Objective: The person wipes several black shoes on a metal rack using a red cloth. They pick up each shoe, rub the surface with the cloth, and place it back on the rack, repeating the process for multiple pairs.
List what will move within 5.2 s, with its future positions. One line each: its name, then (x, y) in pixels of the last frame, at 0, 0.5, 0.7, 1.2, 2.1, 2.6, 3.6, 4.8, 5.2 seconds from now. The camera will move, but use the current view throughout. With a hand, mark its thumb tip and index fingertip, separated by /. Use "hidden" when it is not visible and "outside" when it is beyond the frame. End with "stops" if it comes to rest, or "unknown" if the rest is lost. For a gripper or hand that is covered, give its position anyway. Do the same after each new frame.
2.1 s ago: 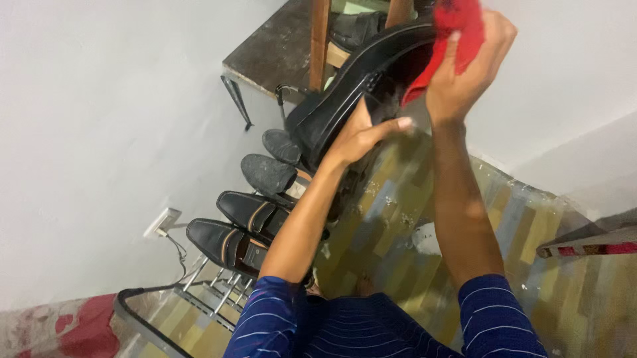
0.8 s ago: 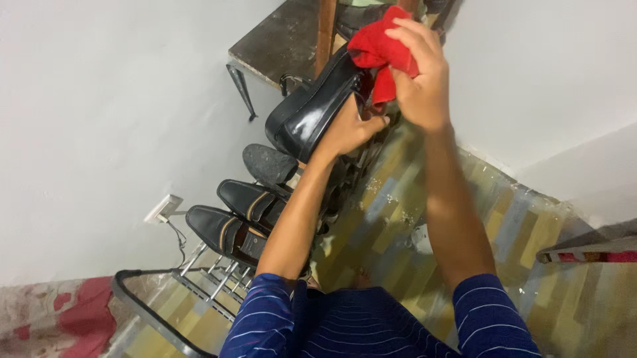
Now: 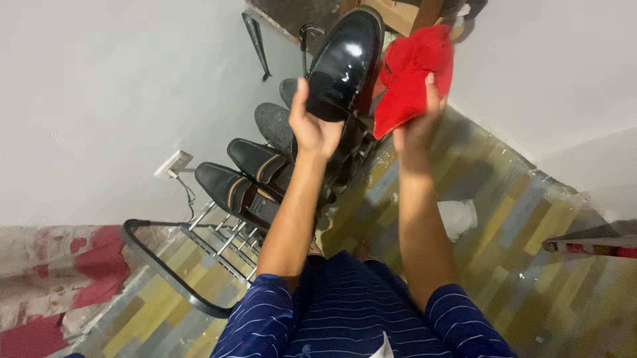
glossy black leather loafer: (344, 72) (343, 76) (345, 76) (337, 78) (351, 84) (355, 87) (337, 76) (321, 73) (333, 79)
red cloth: (410, 78) (391, 79) (397, 79) (371, 87) (389, 105) (433, 77) (363, 116) (369, 110) (364, 123)
left hand: (299, 82)/(330, 67) (282, 81)/(344, 59) (278, 80)/(342, 57) (278, 84)/(339, 60) (282, 98)/(339, 72) (281, 94)/(348, 69) (264, 82)/(328, 57) (256, 74)/(314, 44) (264, 75)/(327, 51)
right hand: (432, 78)/(434, 51) (409, 76)/(422, 45) (413, 72)/(431, 44) (367, 107)/(379, 78) (385, 111)/(413, 92) (436, 74)/(470, 60) (366, 121)/(367, 105) (371, 110)/(377, 92) (359, 125)/(366, 110)

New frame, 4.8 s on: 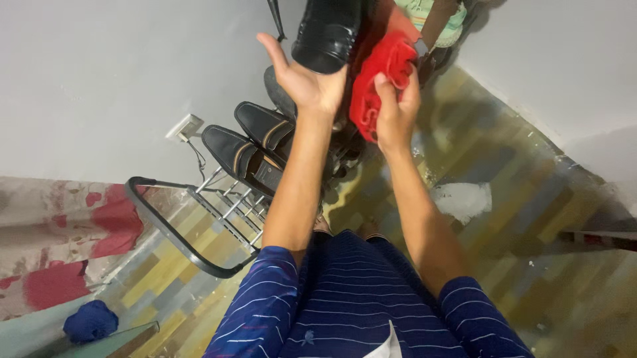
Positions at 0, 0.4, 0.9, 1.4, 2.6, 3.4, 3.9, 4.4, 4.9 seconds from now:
glossy black leather loafer: (328, 36) (342, 42) (356, 38) (277, 59) (270, 52) (288, 36) (331, 122) (342, 105) (287, 73)
red cloth: (378, 80) (373, 94) (328, 61) (410, 72) (368, 81) (383, 43) (329, 47) (344, 40) (343, 35)
left hand: (260, 35)/(323, 3) (267, 36)/(336, 9) (289, 47)/(334, 51) (308, 50)/(307, 47) (335, 54)/(328, 49) (333, 71)/(305, 20) (304, 73)/(327, 30) (265, 60)/(323, 54) (307, 45)/(329, 31)
right hand: (381, 79)/(388, 60) (367, 96)/(375, 80) (346, 98)/(343, 78) (420, 78)/(436, 58) (378, 72)/(382, 57) (404, 37)/(439, 17) (330, 63)/(343, 30) (334, 15)/outside (331, 25)/(352, 0)

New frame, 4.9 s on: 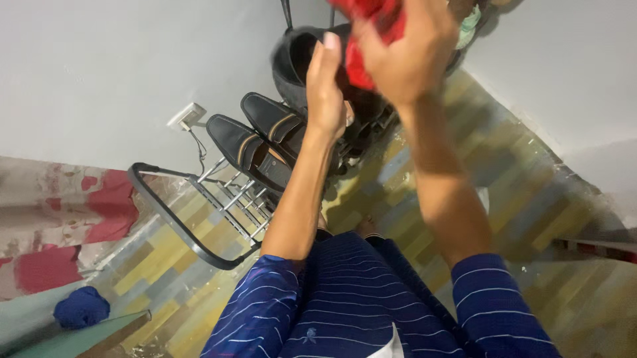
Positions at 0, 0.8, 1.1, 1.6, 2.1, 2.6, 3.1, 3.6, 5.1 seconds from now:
glossy black leather loafer: (304, 68) (294, 32) (326, 32) (359, 40) (338, 31) (365, 58) (368, 61) (366, 58) (333, 62)
red cloth: (368, 32) (385, 51) (370, 71) (376, 95) (380, 66) (422, 33) (425, 26) hidden (379, 67)
left hand: (326, 40)/(349, 27) (356, 64)/(359, 44) (287, 29)/(323, 20) (277, 18)/outside (321, 73)/(360, 50) (361, 93)/(376, 83) (373, 109)/(386, 78) (380, 104)/(375, 100) (310, 47)/(305, 20)
right hand: (356, 21)/outside (371, 55)/(396, 21) (365, 77)/(390, 46) (365, 92)/(391, 84) (370, 66)/(400, 45) (404, 15)/outside (411, 15)/outside unknown

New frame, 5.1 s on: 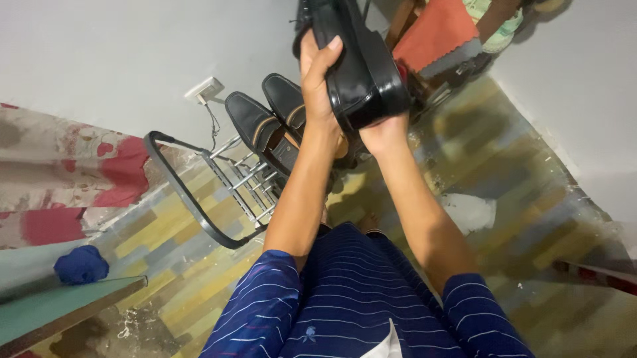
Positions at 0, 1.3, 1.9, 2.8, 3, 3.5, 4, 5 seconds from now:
glossy black leather loafer: (356, 62) (350, 52) (350, 53) (364, 61) (365, 58) (350, 41) (341, 22) (328, 21)
red cloth: (401, 72) (414, 64) (403, 46) (414, 35) (429, 28) (429, 28) (429, 28) outside
left hand: (335, 45)/(332, 16) (328, 15)/(317, 3) (341, 10)/(336, 3) (361, 21)/(360, 9) (355, 28)/(366, 19) (271, 21)/outside (295, 12)/outside (387, 58)/(391, 18)
right hand: (392, 77)/(373, 65) (395, 84)/(427, 47) (386, 60)/(418, 23) (396, 31)/outside (413, 18)/outside (429, 18)/outside (432, 20)/outside outside

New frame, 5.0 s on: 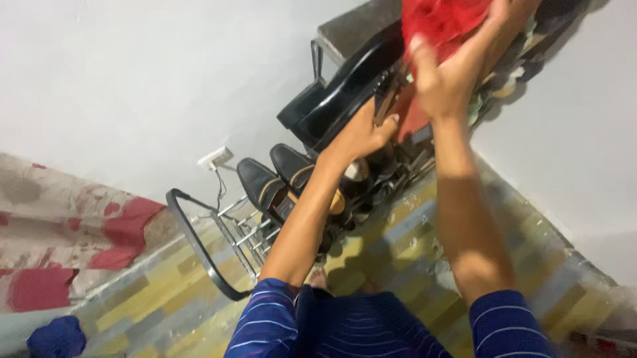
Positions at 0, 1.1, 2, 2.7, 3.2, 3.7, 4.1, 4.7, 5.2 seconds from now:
glossy black leather loafer: (343, 92) (338, 67) (344, 68) (343, 74) (340, 66) (336, 56) (332, 116) (329, 152) (340, 159)
red cloth: (443, 25) outside (463, 1) (421, 7) (414, 22) (426, 21) (410, 81) (409, 129) (404, 147)
left hand: (394, 119)/(394, 89) (381, 100)/(380, 85) (383, 100)/(377, 79) (387, 103)/(379, 76) (386, 92)/(387, 65) (408, 84)/(413, 51) (402, 126)/(395, 81) (382, 162)/(374, 140) (325, 151)/(350, 139)
right hand: (427, 39)/outside (424, 4)/outside (449, 0)/outside (423, 25)/outside (398, 38)/outside (396, 25)/outside (391, 91)/(437, 69) (420, 144)/(433, 113) (435, 155)/(433, 126)

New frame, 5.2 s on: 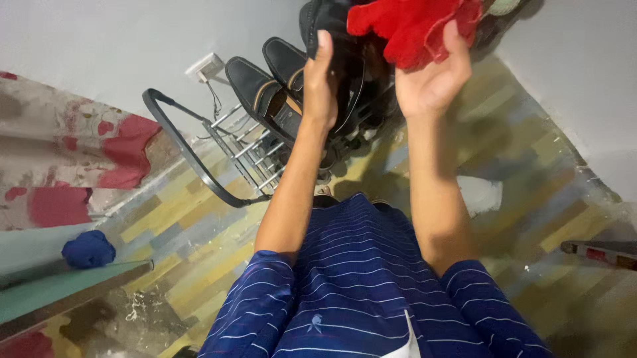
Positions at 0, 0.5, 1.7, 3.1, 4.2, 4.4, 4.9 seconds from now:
glossy black leather loafer: (338, 50) (330, 49) outside outside (216, 49) (222, 79) (238, 94)
red cloth: (416, 28) (412, 32) outside (349, 37) (310, 73) (301, 75) (283, 70)
left hand: (320, 35)/(352, 26) (297, 40)/(333, 23) outside outside (170, 54)/(177, 36) (183, 84)/(195, 68) (213, 96)/(236, 90)
right hand: (454, 35)/outside (423, 43)/(425, 17) outside (343, 54)/(367, 22) (308, 87)/(315, 58) (306, 92)/(313, 60) (291, 79)/(290, 51)

